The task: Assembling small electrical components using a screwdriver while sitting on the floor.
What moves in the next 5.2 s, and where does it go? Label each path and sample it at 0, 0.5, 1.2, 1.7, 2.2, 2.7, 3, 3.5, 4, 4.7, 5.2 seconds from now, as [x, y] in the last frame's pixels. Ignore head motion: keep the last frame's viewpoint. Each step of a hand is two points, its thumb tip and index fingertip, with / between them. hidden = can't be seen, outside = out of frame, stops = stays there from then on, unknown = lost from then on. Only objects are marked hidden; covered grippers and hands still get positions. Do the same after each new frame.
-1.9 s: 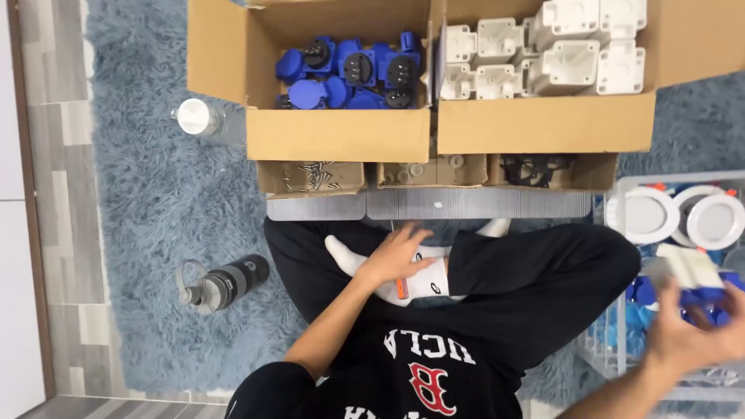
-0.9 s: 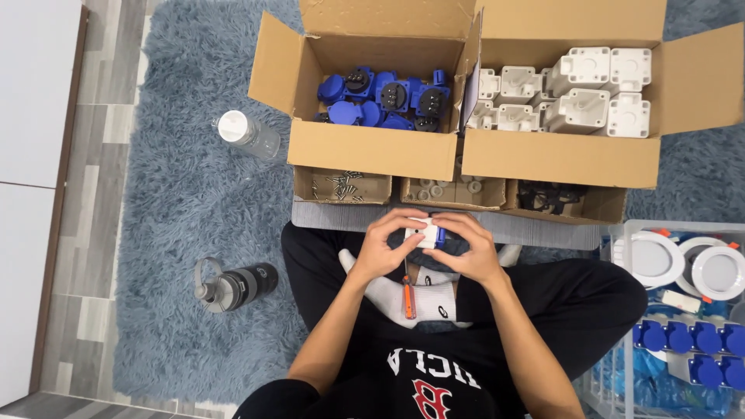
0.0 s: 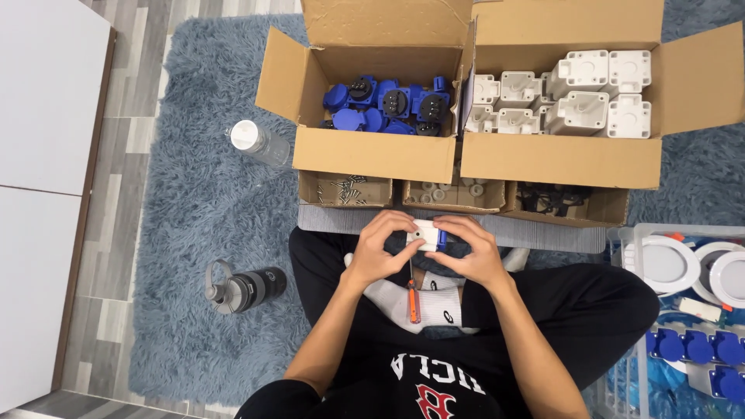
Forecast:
small white threaded cap: [417, 234] [417, 233] [418, 231] [418, 230] [419, 230] [419, 230] [419, 231] [418, 232] [418, 230] [430, 212] hidden
left hand: [422, 238]/[413, 232] [431, 237]/[422, 228] [429, 231]/[420, 226] [416, 234]/[421, 215] [429, 233]/[419, 211] [428, 241]/[437, 223] [426, 234]/[423, 216] [418, 235]/[428, 216] [438, 235]/[422, 220] [432, 219]/[434, 214] [448, 234]/[440, 226]

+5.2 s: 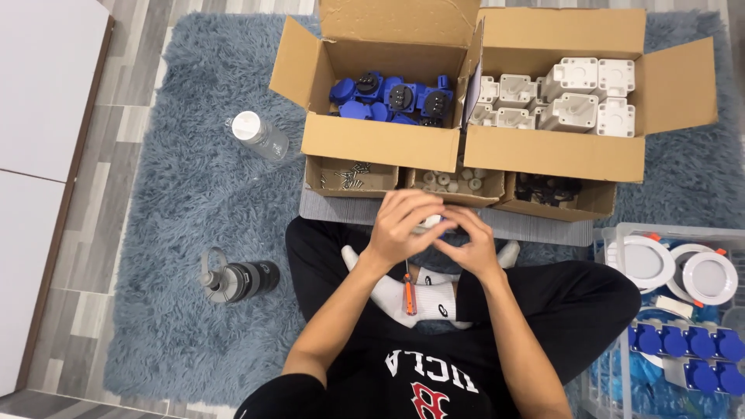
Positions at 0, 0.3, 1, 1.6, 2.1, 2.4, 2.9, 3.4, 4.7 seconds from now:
orange-handled screwdriver: [409, 283] [409, 283] [406, 290] [482, 268] [517, 257] [520, 253] stops
left hand: [451, 217]/[445, 208] [443, 238]/[436, 215] [434, 232]/[428, 214] [435, 235]/[430, 216] [434, 238]/[432, 217] [434, 239]/[432, 215] [433, 235]/[432, 211] stops
right hand: [429, 237]/[441, 212] [432, 236]/[438, 204] [402, 320]/[403, 293] [512, 270]/[509, 263] [570, 269]/[565, 263] [572, 263]/[568, 257] [562, 251]/[557, 248] [539, 267]/[542, 247] [554, 251]/[546, 247]

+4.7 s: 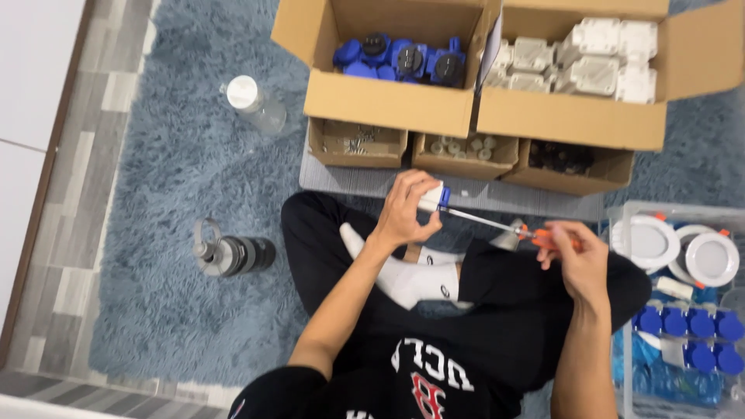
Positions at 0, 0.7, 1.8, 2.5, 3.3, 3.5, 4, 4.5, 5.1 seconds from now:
orange-handled screwdriver: [520, 230] [521, 224] [521, 223] [520, 227] [520, 228] [521, 228] [524, 229] [530, 229] [533, 218]
left hand: [436, 212]/[436, 182] [438, 210]/[437, 182] [437, 208]/[437, 181] [436, 210]/[434, 180] [437, 208]/[436, 181] [439, 207]/[437, 180] [440, 204]/[449, 193] [376, 149]/[376, 149] [438, 205]/[438, 173]
right hand: [556, 229]/[548, 225] [551, 234]/[557, 221] [549, 234]/[556, 218] [560, 222]/[546, 221] [553, 235]/[549, 227] [547, 240]/[550, 227] [553, 251]/[557, 242] [559, 252]/[564, 242] [579, 233]/[577, 223]

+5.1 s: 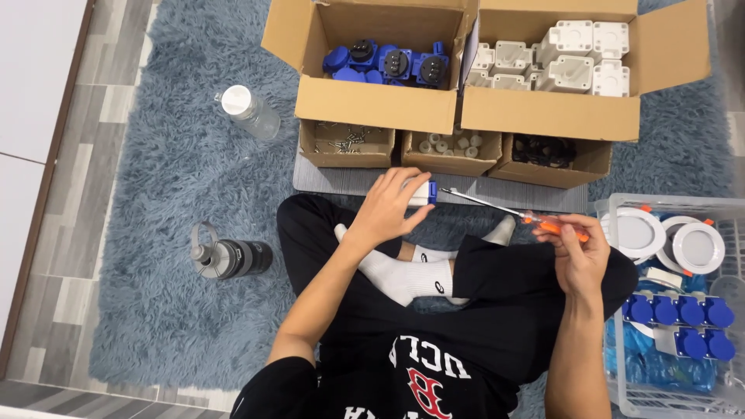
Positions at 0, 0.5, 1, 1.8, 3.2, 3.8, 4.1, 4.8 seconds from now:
orange-handled screwdriver: [523, 215] [518, 219] [511, 220] stops
left hand: [428, 205]/[427, 173] [419, 211]/[431, 192] stops
right hand: [567, 228]/[565, 219] [563, 226]/[559, 219] [557, 223]/[552, 217] [538, 225]/[534, 216] [530, 229]/[537, 214] [530, 230]/[534, 214] [538, 223]/[537, 213] [536, 229]/[539, 217]

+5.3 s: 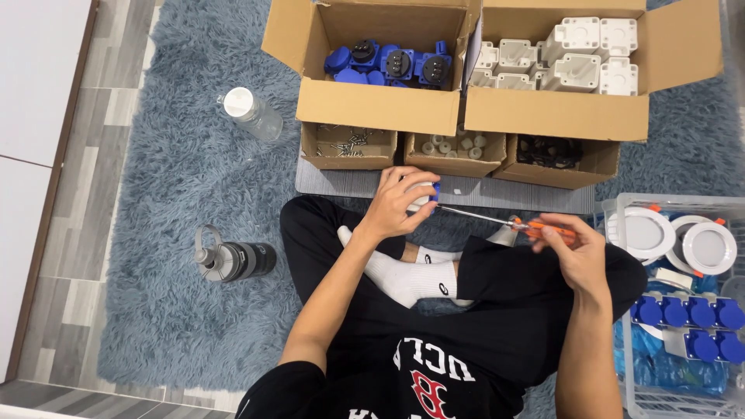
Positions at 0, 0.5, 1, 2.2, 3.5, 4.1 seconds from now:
left hand: [436, 202]/[435, 194] [430, 207]/[435, 195] [430, 208]/[434, 195] [405, 185]/[403, 179] [437, 208]/[439, 199] [436, 209]/[442, 201]
right hand: [543, 227]/[543, 215] [543, 224]/[541, 213] [538, 240]/[543, 230] [556, 240]/[561, 230] [572, 227]/[568, 219] [566, 221]/[552, 219]

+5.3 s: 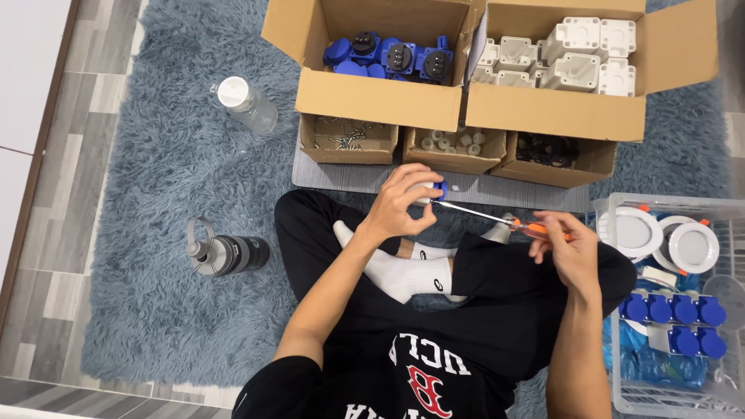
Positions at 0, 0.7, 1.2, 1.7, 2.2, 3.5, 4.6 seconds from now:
orange-handled screwdriver: [512, 222] [513, 219] [513, 221] [521, 223] [525, 225] [534, 220] [516, 226]
left hand: [430, 204]/[442, 195] [430, 203]/[443, 193] [430, 202]/[441, 194] [436, 201]/[441, 192] [439, 198]/[446, 192] [444, 212]/[440, 172] [429, 210]/[434, 195]
right hand: [551, 217]/[539, 212] [545, 219]/[544, 209] [549, 220]/[541, 212] [556, 232]/[554, 225] [560, 240]/[562, 231] [573, 242]/[572, 227] [560, 234]/[556, 225]

